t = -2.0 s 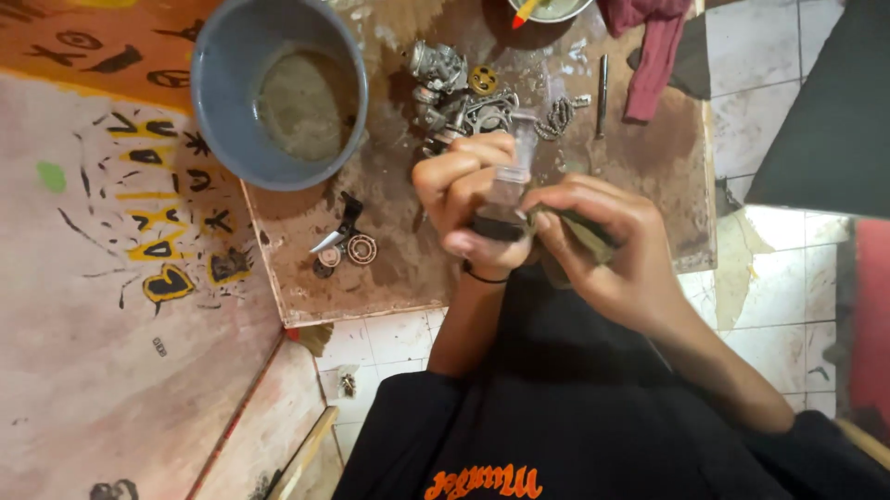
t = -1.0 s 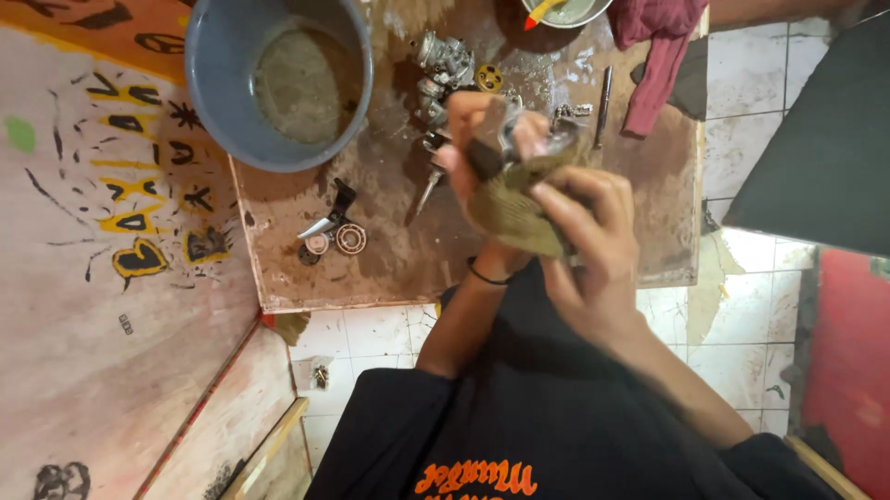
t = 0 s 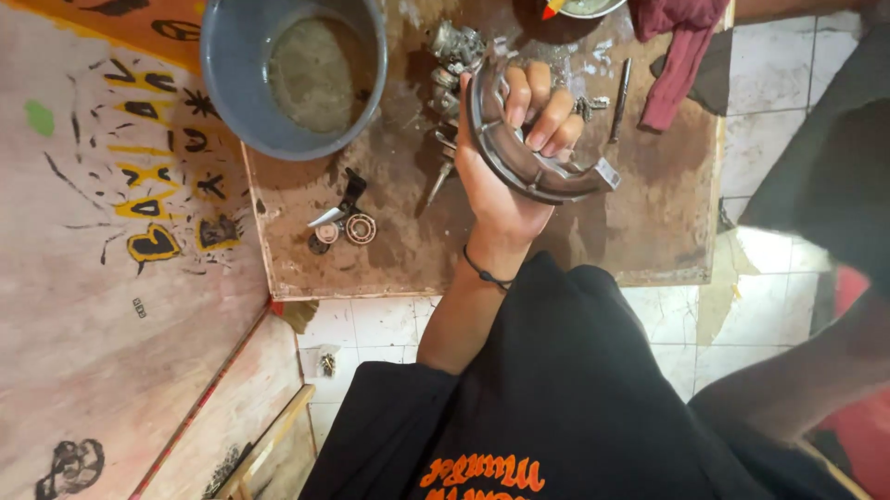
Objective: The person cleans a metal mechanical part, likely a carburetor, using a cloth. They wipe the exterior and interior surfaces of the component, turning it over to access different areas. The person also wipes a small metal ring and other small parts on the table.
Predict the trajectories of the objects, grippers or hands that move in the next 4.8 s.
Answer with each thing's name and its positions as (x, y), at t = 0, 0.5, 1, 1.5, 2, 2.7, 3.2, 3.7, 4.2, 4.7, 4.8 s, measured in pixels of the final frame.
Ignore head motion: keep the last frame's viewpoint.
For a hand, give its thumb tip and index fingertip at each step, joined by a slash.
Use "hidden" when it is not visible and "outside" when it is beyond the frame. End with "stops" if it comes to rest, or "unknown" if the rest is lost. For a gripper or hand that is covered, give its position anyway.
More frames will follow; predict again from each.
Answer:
curved metal brake shoe: (517, 164) (522, 148) (543, 134) (564, 120) (639, 79) (609, 112) (608, 161) (564, 105) (575, 114) (546, 172) (534, 149)
olive green cloth: (834, 174) (646, 200) (660, 81) (816, 19) (658, 163) (679, 116) (712, 111) (616, 171) (630, 140) (613, 164) (595, 180)
left hand: (462, 73)/(504, 127) (430, 134)/(514, 123) (572, 139)/(609, 102) (505, 63)/(573, 94) (644, 98)/(643, 84) (618, 57)/(613, 64) (618, 97)/(662, 108) (563, 37)/(561, 45) (582, 67)/(596, 67) (558, 78)/(602, 85) (521, 67)/(595, 79)
right hand: (884, 166)/(817, 100) (568, 240)/(571, 216) (617, 162)/(591, 187) outside (619, 215)/(641, 171) (662, 119)/(657, 127) (660, 93)/(644, 135) (594, 204)/(594, 194) (600, 178)/(606, 190) (587, 187)/(585, 182) (578, 199)/(571, 181)

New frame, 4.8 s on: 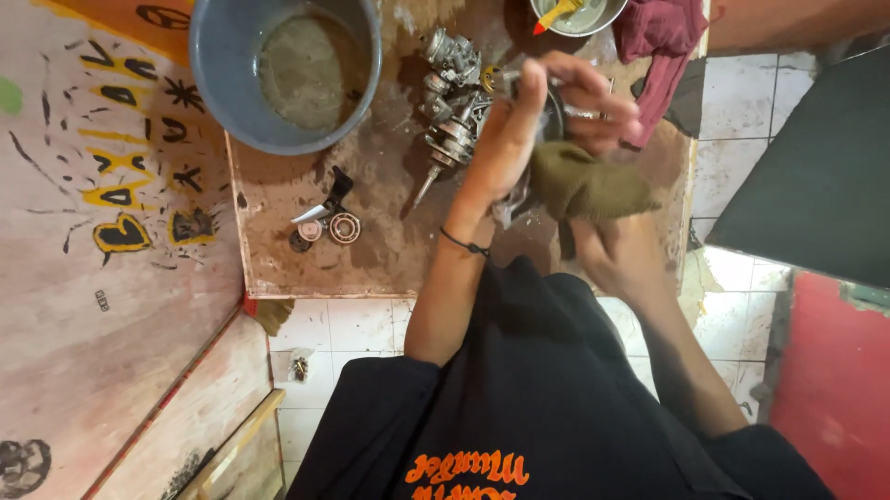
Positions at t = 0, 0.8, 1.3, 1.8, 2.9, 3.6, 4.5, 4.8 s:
curved metal brake shoe: (533, 150) (543, 151) (523, 134) (568, 153) (618, 164) (597, 173) (599, 196) (593, 177)
olive green cloth: (587, 183) (599, 194) (584, 183) (635, 127) (679, 149) (675, 140) (646, 80) (684, 48)
left hand: (525, 70)/(591, 87) (536, 149)/(579, 82) (502, 54)/(544, 50) (555, 85)/(613, 97) (629, 125)/(635, 109) (601, 110)/(614, 107) (617, 119)/(603, 95) (609, 111)/(607, 94)
right hand: (571, 201)/(564, 184) (583, 249)/(581, 241) (584, 212)/(572, 219) (601, 152)/(607, 142) (662, 168)/(670, 147) (680, 176)/(685, 161) (647, 115)/(626, 89) (787, 53)/(765, 29)

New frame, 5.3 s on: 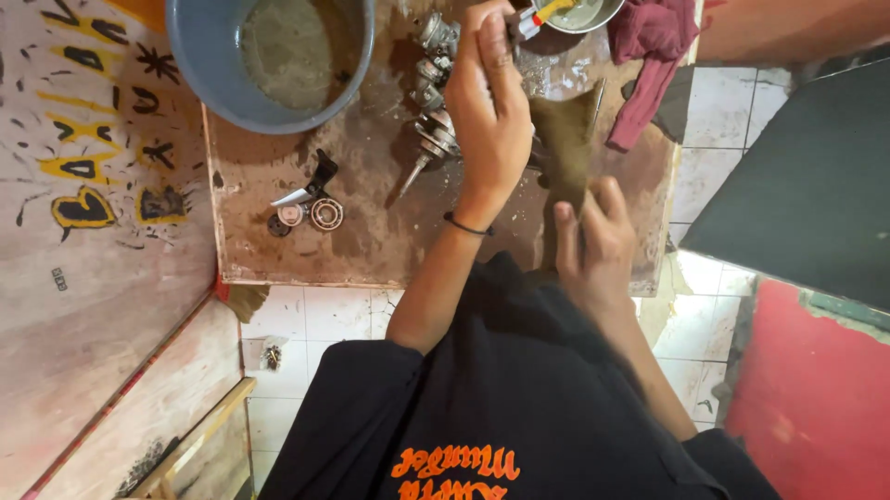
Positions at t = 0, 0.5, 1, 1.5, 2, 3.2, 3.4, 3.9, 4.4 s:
curved metal brake shoe: (509, 69) (527, 106) (577, 146) (575, 199) (572, 141) (517, 132) (523, 135) (527, 151) (516, 123)
olive green cloth: (565, 146) (584, 177) (599, 137) (641, 156) (598, 260) (555, 184) (558, 204) (584, 167) (562, 161)
left hand: (494, 21)/(519, 20) (483, 22)/(540, 31) (583, 61)/(636, 91) (596, 79)/(622, 98) (570, 49)/(633, 100) (479, 42)/(521, 118) (503, 38)/(521, 121) (489, 36)/(516, 120) (481, 46)/(521, 121)
right hand: (557, 205)/(556, 191) (606, 187)/(591, 164) (575, 188)/(575, 158) (621, 160)/(620, 141) (644, 246)/(614, 244) (554, 214)/(544, 185) (537, 224)/(529, 203) (562, 204)/(554, 181) (553, 188)/(557, 138)

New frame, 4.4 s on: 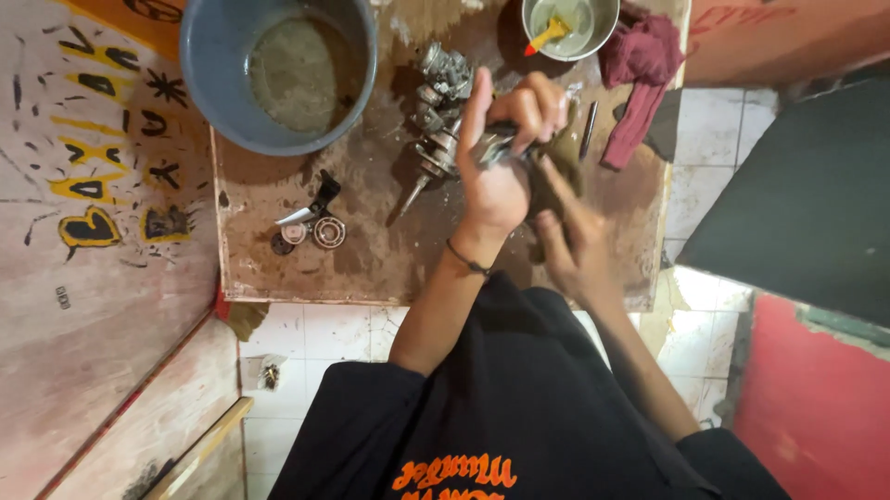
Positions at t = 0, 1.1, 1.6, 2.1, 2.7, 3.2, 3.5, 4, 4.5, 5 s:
curved metal brake shoe: (509, 150) (495, 130) (501, 140) (501, 154) (506, 163) (512, 163) (511, 171) (481, 166) (484, 165) (493, 169)
olive green cloth: (553, 183) (540, 163) (546, 169) (538, 195) (527, 225) (537, 219) (532, 224) (508, 212) (513, 215) (515, 222)
left hand: (475, 82)/(514, 148) (440, 65)/(485, 123) (454, 85)/(496, 139) (444, 91)/(486, 143) (465, 113)/(515, 158) (475, 118)/(522, 163) (477, 122)/(524, 170) (447, 123)/(488, 165) (451, 123)/(491, 167) (462, 126)/(504, 169)
right hand: (547, 209)/(549, 162) (534, 213)/(527, 170) (535, 213)/(530, 171) (543, 223)/(543, 182) (543, 205)/(524, 198) (550, 202)/(529, 194) (546, 204)/(524, 200) (517, 195)/(499, 193) (519, 206)/(503, 201) (525, 203)/(507, 196)

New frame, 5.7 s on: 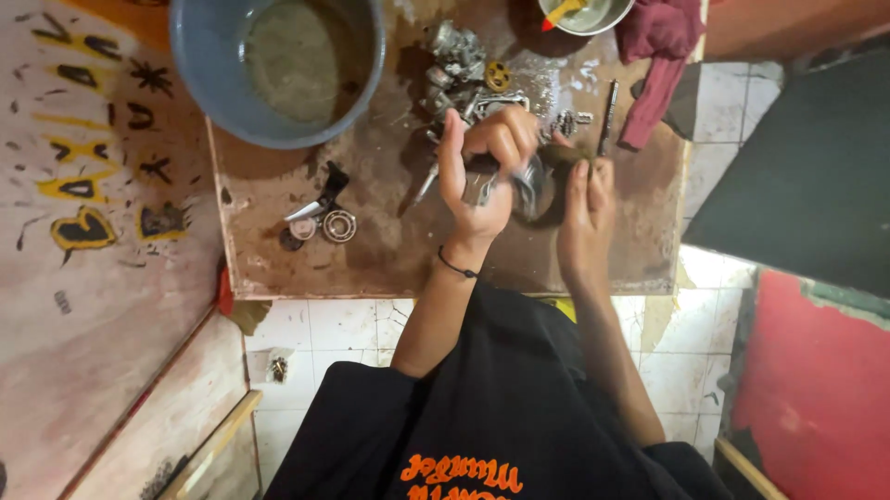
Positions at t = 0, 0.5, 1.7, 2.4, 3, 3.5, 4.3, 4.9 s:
curved metal brake shoe: (503, 178) (459, 139) (551, 159) (570, 191) (588, 163) (481, 129) hidden hidden
olive green cloth: (548, 181) (523, 147) (541, 85) (531, 134) (576, 140) (532, 161) (635, 88) (621, 115)
left hand: (442, 121)/(493, 170) (379, 101)/(450, 93) (539, 120)/(547, 121) (560, 152)/(551, 169) (529, 175)/(518, 145) (452, 80)/(482, 79) (647, 147)/(632, 102) (618, 149)/(593, 123)
right hand: (584, 162)/(562, 144) (510, 212)/(499, 163) (568, 103)/(543, 65) (582, 106)/(573, 101) (639, 121)/(613, 111) (522, 197)/(525, 153) (714, 52)/(647, 9) (648, 28)/(623, 86)

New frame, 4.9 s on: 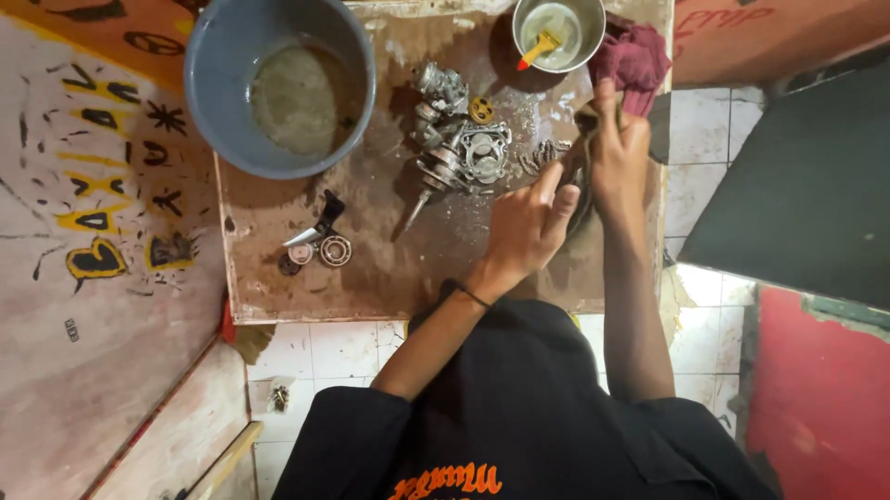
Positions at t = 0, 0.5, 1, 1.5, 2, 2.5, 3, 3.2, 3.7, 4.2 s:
curved metal brake shoe: hidden (515, 135) (543, 139) (547, 132) (502, 150) (516, 163) (552, 151) (524, 187) (525, 151) (517, 170)
olive green cloth: (587, 160) (544, 186) (533, 208) (550, 192) (532, 205) (660, 183) (534, 201) (554, 184) (584, 170) (560, 174)
left hand: (573, 190)/(560, 167) (482, 111)/(531, 87) (527, 114)/(547, 144) (532, 133)/(533, 153) (468, 119)/(512, 119) (486, 133)/(513, 156) (497, 173)/(529, 149) (505, 184)/(535, 162) (463, 175)/(502, 167) (526, 167)/(518, 156)
right hand: (604, 90)/(588, 135) (557, 178)/(555, 151) (524, 195)/(516, 190) (547, 188)/(547, 172) (581, 165)/(549, 160) (679, 180)/(657, 160) (552, 212)/(540, 174) (572, 200)/(567, 154) (616, 161)/(606, 129) (562, 201)/(563, 154)

